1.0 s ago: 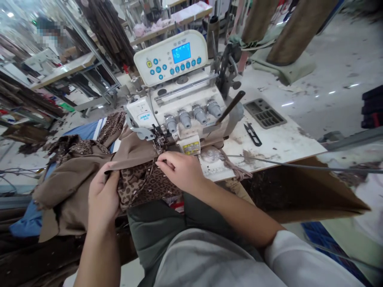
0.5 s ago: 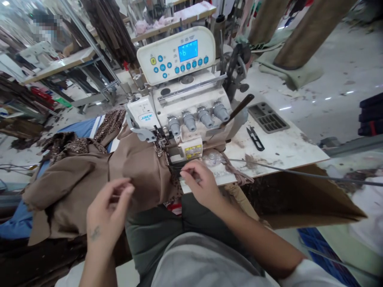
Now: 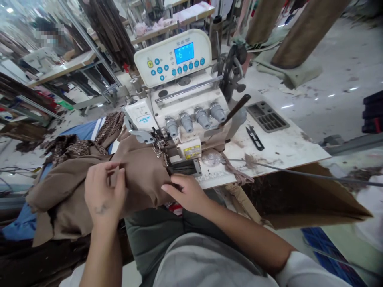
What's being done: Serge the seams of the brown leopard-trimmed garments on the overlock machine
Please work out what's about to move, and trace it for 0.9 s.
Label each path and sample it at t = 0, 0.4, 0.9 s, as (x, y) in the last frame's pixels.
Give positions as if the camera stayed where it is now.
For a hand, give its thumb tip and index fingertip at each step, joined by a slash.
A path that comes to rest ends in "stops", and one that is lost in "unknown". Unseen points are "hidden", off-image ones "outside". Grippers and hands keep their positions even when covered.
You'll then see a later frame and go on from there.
left hand: (126, 172)/(122, 167) (158, 179)/(164, 162) (152, 171)/(154, 159)
right hand: (162, 186)/(178, 194) (166, 194)/(178, 204) (161, 190)/(169, 200)

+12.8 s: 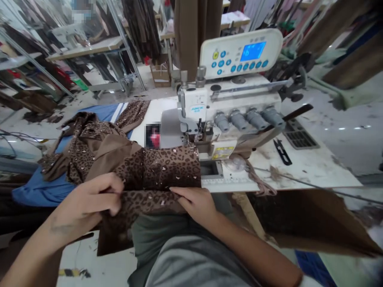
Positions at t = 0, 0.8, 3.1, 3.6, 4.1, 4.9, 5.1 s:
brown leopard-print garment: (141, 175) (140, 173) (131, 172) (141, 162) (140, 163) (139, 152) (137, 152)
left hand: (123, 192)/(112, 208) (184, 152)/(183, 153) unknown
right hand: (177, 195)/(168, 191) (188, 204)/(198, 218) (192, 200)/(204, 215) (193, 198)/(204, 211) (192, 192)/(201, 205) (191, 193)/(200, 207) (194, 188)/(202, 202)

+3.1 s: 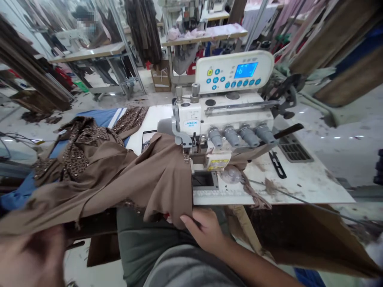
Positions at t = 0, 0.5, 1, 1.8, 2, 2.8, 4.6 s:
brown leopard-print garment: (123, 182) (133, 172) (132, 173) (131, 162) (129, 162) (110, 168) (179, 253)
right hand: (184, 212)/(196, 229) (184, 212)/(195, 225) (184, 205)/(193, 218) (183, 206)/(192, 219) (186, 201)/(194, 215) (187, 177)/(180, 185) (164, 205)/(179, 204)

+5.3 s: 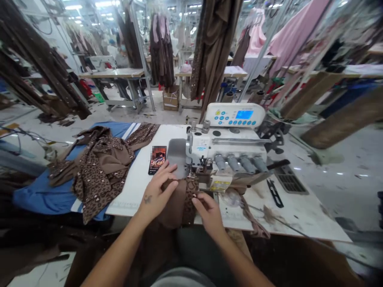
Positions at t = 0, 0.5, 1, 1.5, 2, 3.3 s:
brown leopard-print garment: (177, 207) (176, 209) (179, 208) (174, 184) (179, 190) (181, 193)
left hand: (174, 185)/(177, 182) (178, 182)/(181, 184) (182, 187)/(183, 185) (183, 190)/(187, 186) (180, 184)/(185, 182) (182, 167)/(180, 168)
right hand: (195, 200)/(194, 205) (180, 212)/(184, 221) (182, 214)/(187, 226) unknown

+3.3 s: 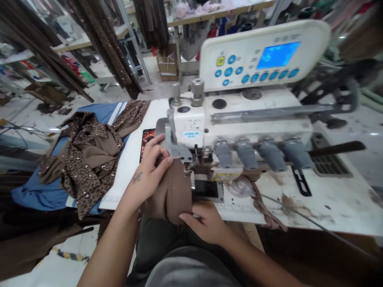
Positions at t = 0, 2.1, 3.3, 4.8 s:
brown leopard-print garment: (171, 191) (171, 186) (159, 192) (145, 215)
left hand: (170, 158)/(169, 160) (137, 211)/(146, 193) (126, 239)/(136, 225) (64, 277)/(75, 253)

